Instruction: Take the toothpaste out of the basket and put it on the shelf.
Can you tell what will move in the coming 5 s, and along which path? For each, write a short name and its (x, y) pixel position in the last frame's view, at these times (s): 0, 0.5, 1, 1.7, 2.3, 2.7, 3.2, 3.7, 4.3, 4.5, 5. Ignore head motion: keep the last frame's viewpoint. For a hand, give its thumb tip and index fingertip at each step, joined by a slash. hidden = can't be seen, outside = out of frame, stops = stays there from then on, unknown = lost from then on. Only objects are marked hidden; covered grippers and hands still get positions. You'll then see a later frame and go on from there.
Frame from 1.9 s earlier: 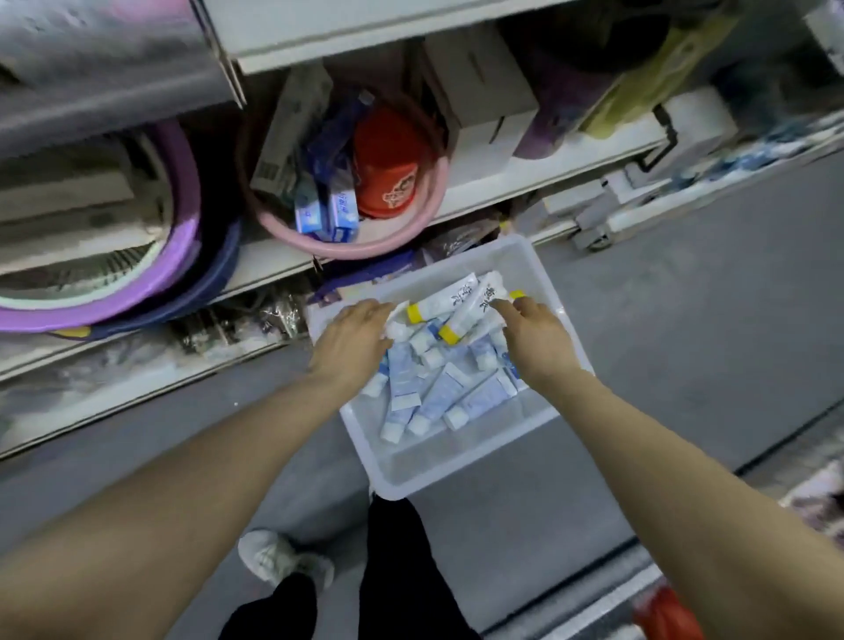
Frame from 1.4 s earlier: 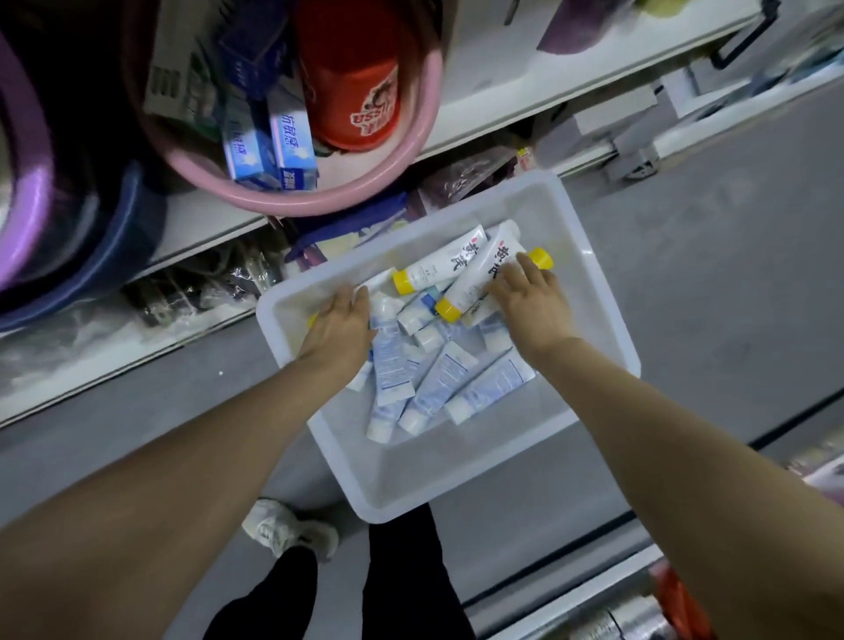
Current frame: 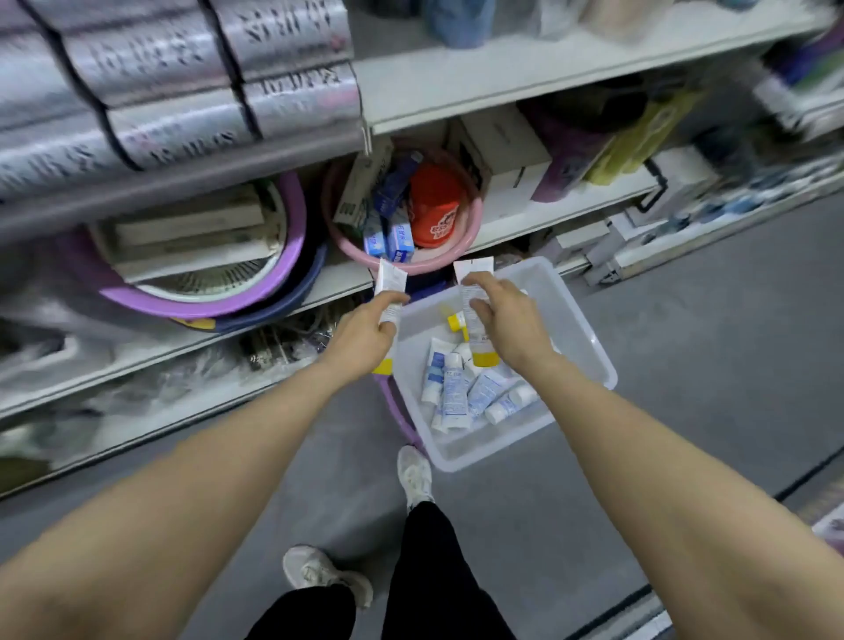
white tube with yellow cap: (388, 314) (39, 243) hidden hidden hidden hidden hidden hidden hidden hidden hidden
white tube with yellow cap: (477, 311) (195, 178) hidden hidden hidden hidden hidden hidden hidden hidden hidden
left hand: (383, 327)/(407, 298) (1, 273)/(14, 207) unknown
right hand: (477, 304)/(467, 282) (168, 157)/(136, 117) unknown

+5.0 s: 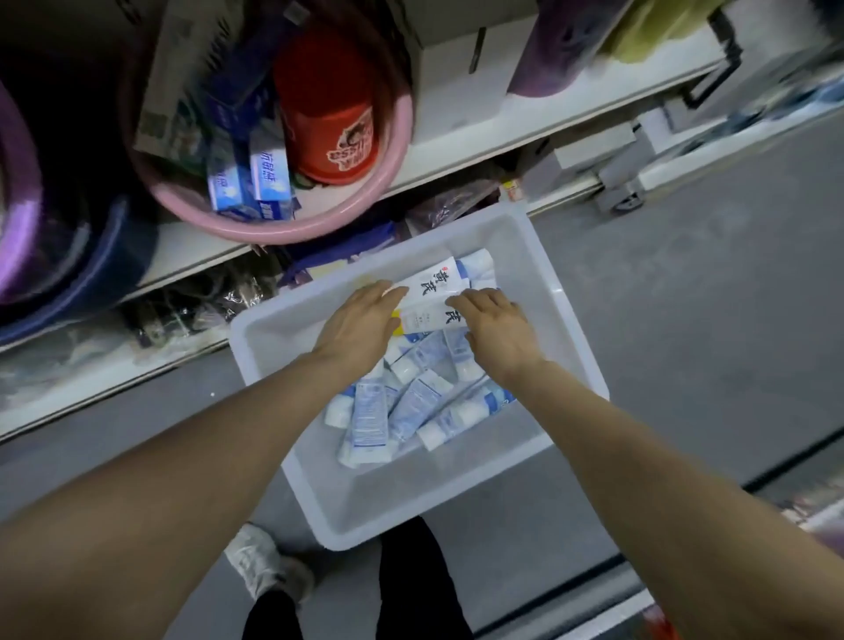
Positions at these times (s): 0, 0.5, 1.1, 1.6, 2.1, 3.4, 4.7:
white tube with yellow cap: (425, 286) (418, 297) (377, 333) (239, 348) hidden hidden hidden
white tube with yellow cap: (433, 317) (440, 341) (425, 356) (357, 349) hidden hidden hidden
left hand: (394, 314)/(399, 280) (406, 309)/(402, 282) (371, 360)/(358, 330) (247, 391)/(254, 365) unknown
right hand: (482, 337)/(453, 301) (486, 342)/(459, 315) (444, 360)/(457, 345) (376, 341)/(372, 300) unknown

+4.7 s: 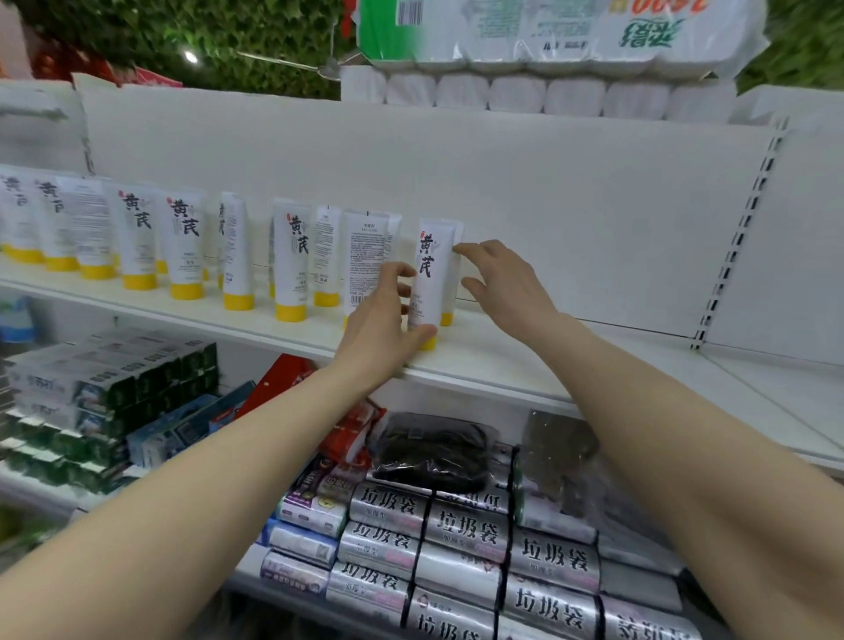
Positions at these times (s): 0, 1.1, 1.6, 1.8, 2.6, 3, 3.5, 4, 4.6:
blue and white tube: outside outside outside outside outside outside outside outside (448, 322)
blue and white tube: outside outside outside outside outside outside outside outside (581, 300)
left hand: (438, 329)/(413, 275) outside outside outside outside outside outside outside (466, 370)/(467, 329)
right hand: (469, 278)/(459, 246) outside outside outside outside outside outside outside (572, 326)/(558, 281)

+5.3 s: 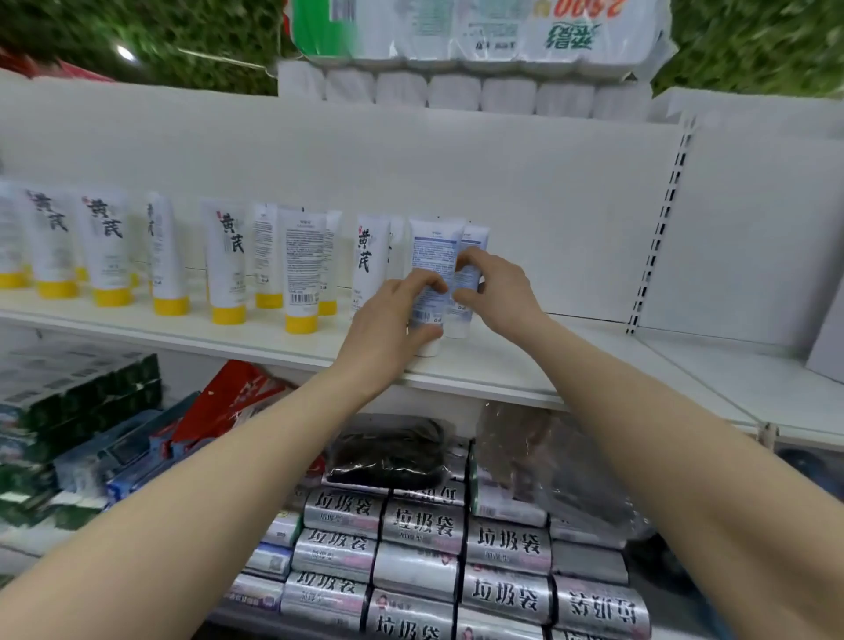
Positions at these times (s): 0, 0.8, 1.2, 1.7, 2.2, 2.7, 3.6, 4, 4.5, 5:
blue and white tube: outside outside outside outside outside outside outside outside outside (463, 531)
blue and white tube: outside outside outside outside outside outside outside outside outside (623, 521)
left hand: (442, 328)/(445, 292) (434, 327)/(440, 294) (438, 390)/(442, 354) outside outside outside outside outside outside (471, 574)/(489, 516)
right hand: (457, 294)/(453, 272) (479, 299)/(461, 273) (540, 373)/(525, 331) outside outside outside outside outside outside (621, 529)/(595, 491)

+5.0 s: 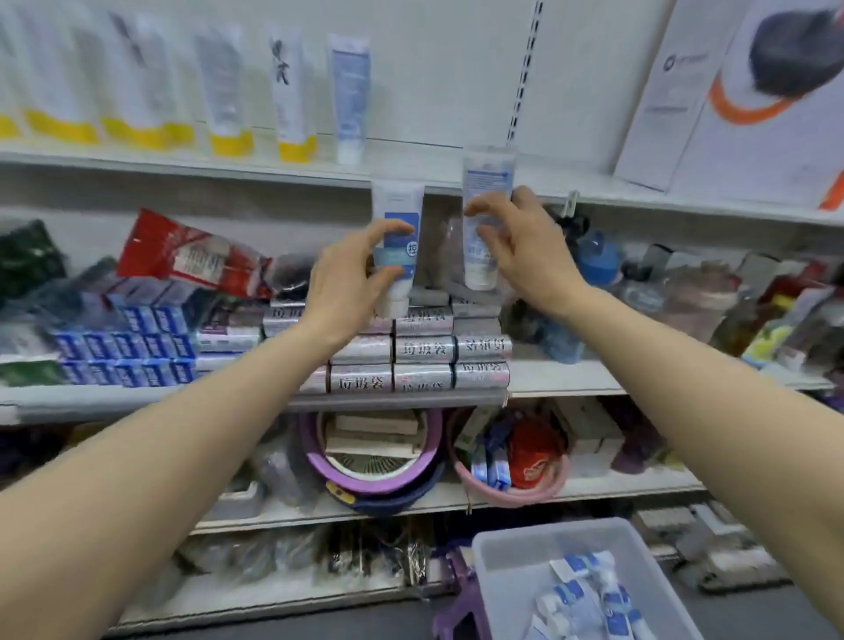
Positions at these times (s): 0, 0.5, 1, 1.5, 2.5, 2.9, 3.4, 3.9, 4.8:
blue and white tube: (396, 247) (384, 86) (401, 108) stops
blue and white tube: (484, 218) (464, 86) (430, 104) (412, 91) stops
blue and white tube: outside outside outside outside outside outside outside outside (554, 609)
left hand: (403, 270)/(410, 233) (393, 107)/(398, 61) (408, 134)/(410, 83) (409, 147)/(413, 97) (462, 192)/(456, 150) (521, 359)/(518, 329) (549, 565)/(543, 533) outside/(524, 607) (558, 632)/(537, 589)
right hand: (484, 228)/(471, 213) (467, 88)/(450, 74) (439, 103)/(419, 93) (406, 106)/(392, 92) (506, 177)/(495, 152) (569, 373)/(562, 353) (613, 557)/(595, 539) (631, 610)/(599, 584) (624, 615)/(613, 601)

